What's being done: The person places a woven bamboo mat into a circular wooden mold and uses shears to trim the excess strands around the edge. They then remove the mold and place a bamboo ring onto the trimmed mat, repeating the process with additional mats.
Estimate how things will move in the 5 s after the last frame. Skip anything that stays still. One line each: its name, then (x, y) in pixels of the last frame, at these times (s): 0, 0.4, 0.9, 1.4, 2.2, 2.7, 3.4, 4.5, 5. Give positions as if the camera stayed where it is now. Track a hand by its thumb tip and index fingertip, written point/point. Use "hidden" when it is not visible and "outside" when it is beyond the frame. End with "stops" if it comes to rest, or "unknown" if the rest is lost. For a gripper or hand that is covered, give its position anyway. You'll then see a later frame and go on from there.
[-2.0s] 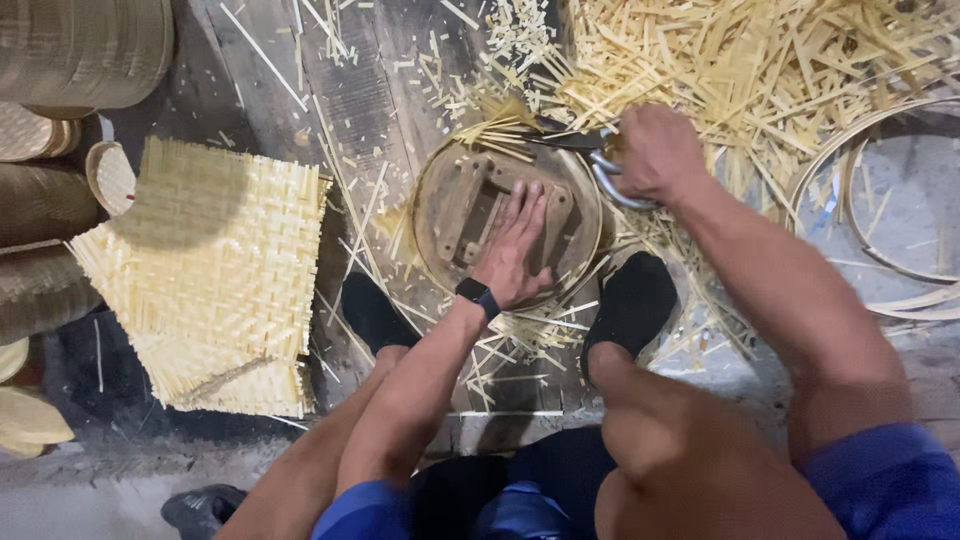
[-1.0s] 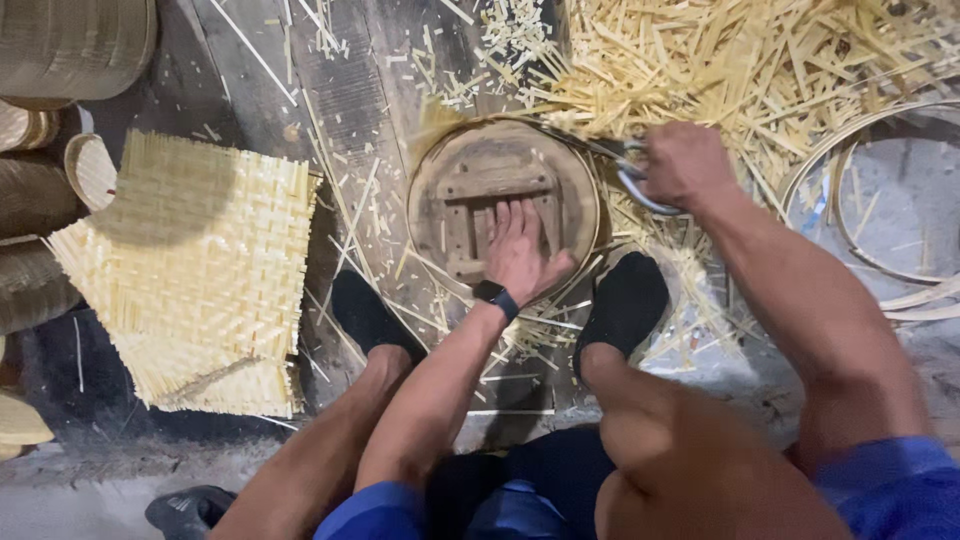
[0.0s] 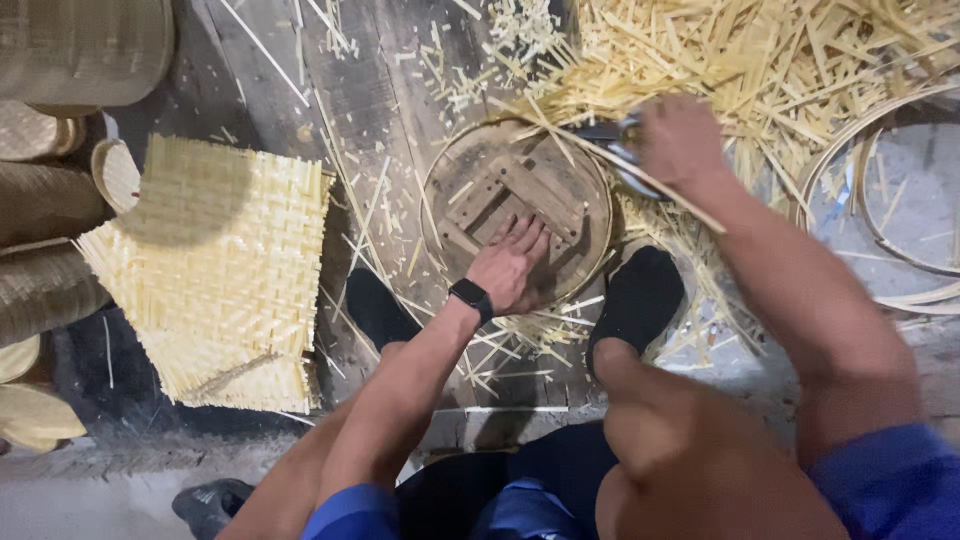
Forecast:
metal shears: (612, 145) (632, 152) (621, 149) (713, 162) outside (694, 155) stops
round woven bamboo tray: (516, 214) (509, 216) (505, 216) (503, 225) (503, 225) (526, 229) (517, 217) (523, 189) (512, 198)
pile of bamboo scraps: (735, 67) (735, 67) (735, 67) (728, 81) outside (769, 26) stops
left hand: (536, 289)/(543, 227) (557, 246)/(507, 187) (555, 255)/(523, 185) (548, 271)/(531, 199) (544, 263)/(525, 199) (533, 138)/(528, 129) (440, 170)/(433, 176) (488, 269)/(485, 275) (471, 265)/(468, 273)
right hand: (620, 150)/(648, 131) (631, 159)/(660, 139) (621, 154)/(644, 127) (703, 195)/(729, 196) outside (606, 206)/(614, 199) (690, 167)/(673, 165) (616, 224)/(625, 218) (641, 191)/(647, 173)

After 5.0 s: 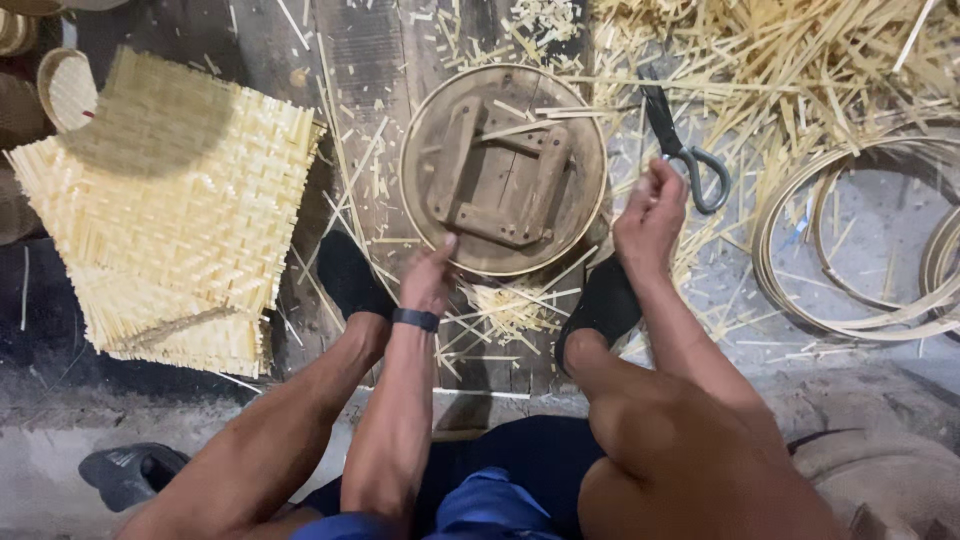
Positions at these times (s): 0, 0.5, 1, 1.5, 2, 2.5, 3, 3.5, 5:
round wooden mold: (504, 171) (611, 162) (615, 215) (621, 261) (538, 159) (525, 140) hidden hidden hidden
round woven bamboo tray: (504, 171) (578, 143) (585, 140) (483, 125) hidden hidden hidden hidden hidden
square woven bamboo mat: (195, 183) (195, 183) (195, 183) (195, 183) (195, 183) (235, 138) (513, 147) (513, 149) (516, 135)
left hand: (451, 231)/(446, 240) (462, 201)/(451, 151) (507, 221)/(494, 174) (420, 177)/(430, 168) (350, 186)/(290, 148) (309, 187)/(309, 184) (481, 229)/(459, 194) (426, 184)/(411, 186) (431, 170)/(414, 171)
right hand: (630, 182)/(637, 167) (622, 164)/(595, 156) (675, 232)/(622, 196) (678, 278)/(640, 253) (625, 193)/(583, 173) (586, 230)/(574, 242) (615, 166)/(621, 158) (590, 181)/(616, 143) (544, 207)/(544, 153)

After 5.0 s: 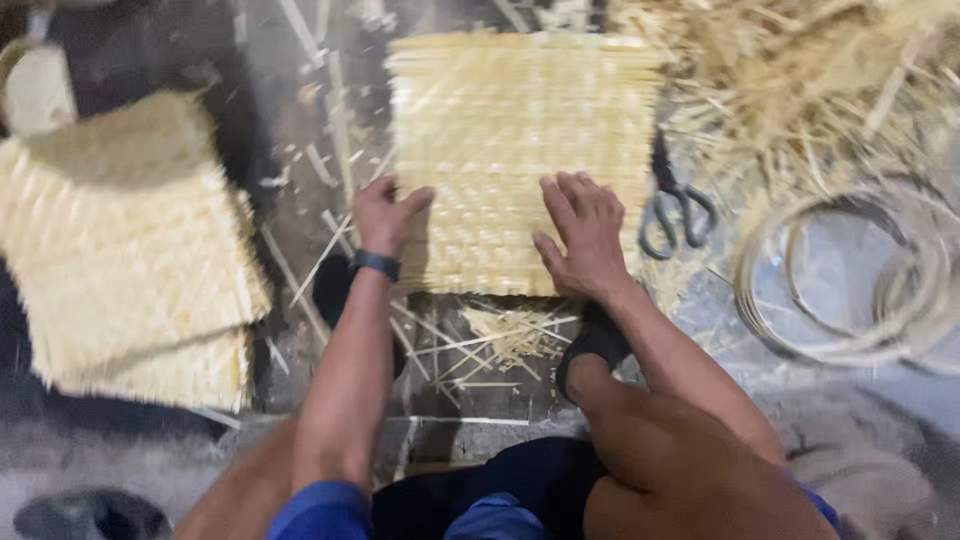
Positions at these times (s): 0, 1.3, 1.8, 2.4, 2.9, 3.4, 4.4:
square woven bamboo mat: (522, 165) (531, 180) (531, 180) (531, 180) (531, 180) (531, 180) (536, 188)
thin bamboo ring: hidden (927, 250) (631, 247) (521, 178) (526, 180) (528, 179) (537, 201)
left hand: (427, 195)/(407, 195) (553, 176)/(557, 130) (406, 172)/(427, 207) (391, 181)/(386, 160) (422, 192)/(412, 181) (427, 188)/(418, 183) (509, 100)/(504, 79)
right hand: (550, 235)/(554, 184) outside (824, 180)/(805, 125) (646, 176)/(655, 144) (628, 180)/(634, 165) (632, 180)/(640, 167) (482, 304)/(489, 245)

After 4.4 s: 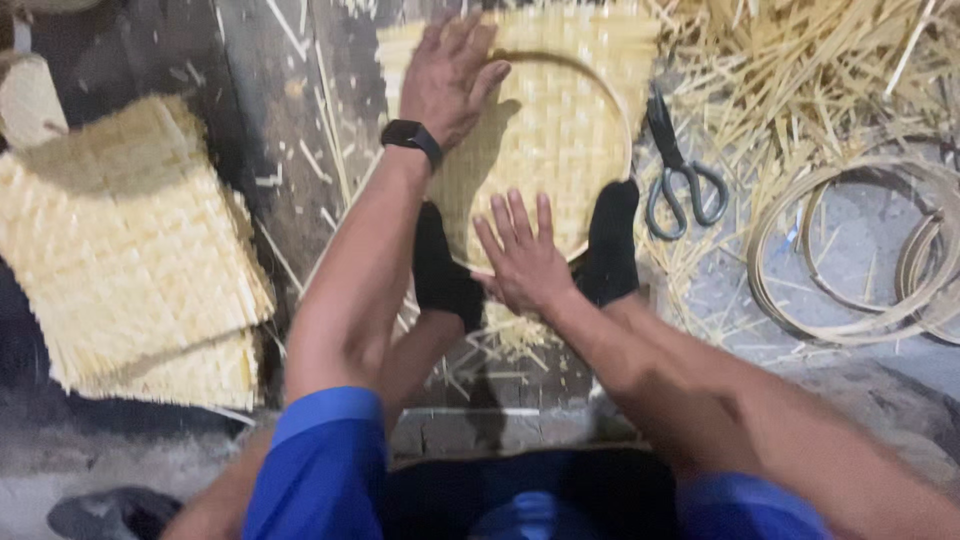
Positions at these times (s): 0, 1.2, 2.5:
left hand: (490, 57)/(484, 35) (494, 26)/(484, 53) (421, 83)/(428, 131)
right hand: (477, 276)/(480, 213) (595, 56)/(588, 88) (469, 210)/(476, 146)

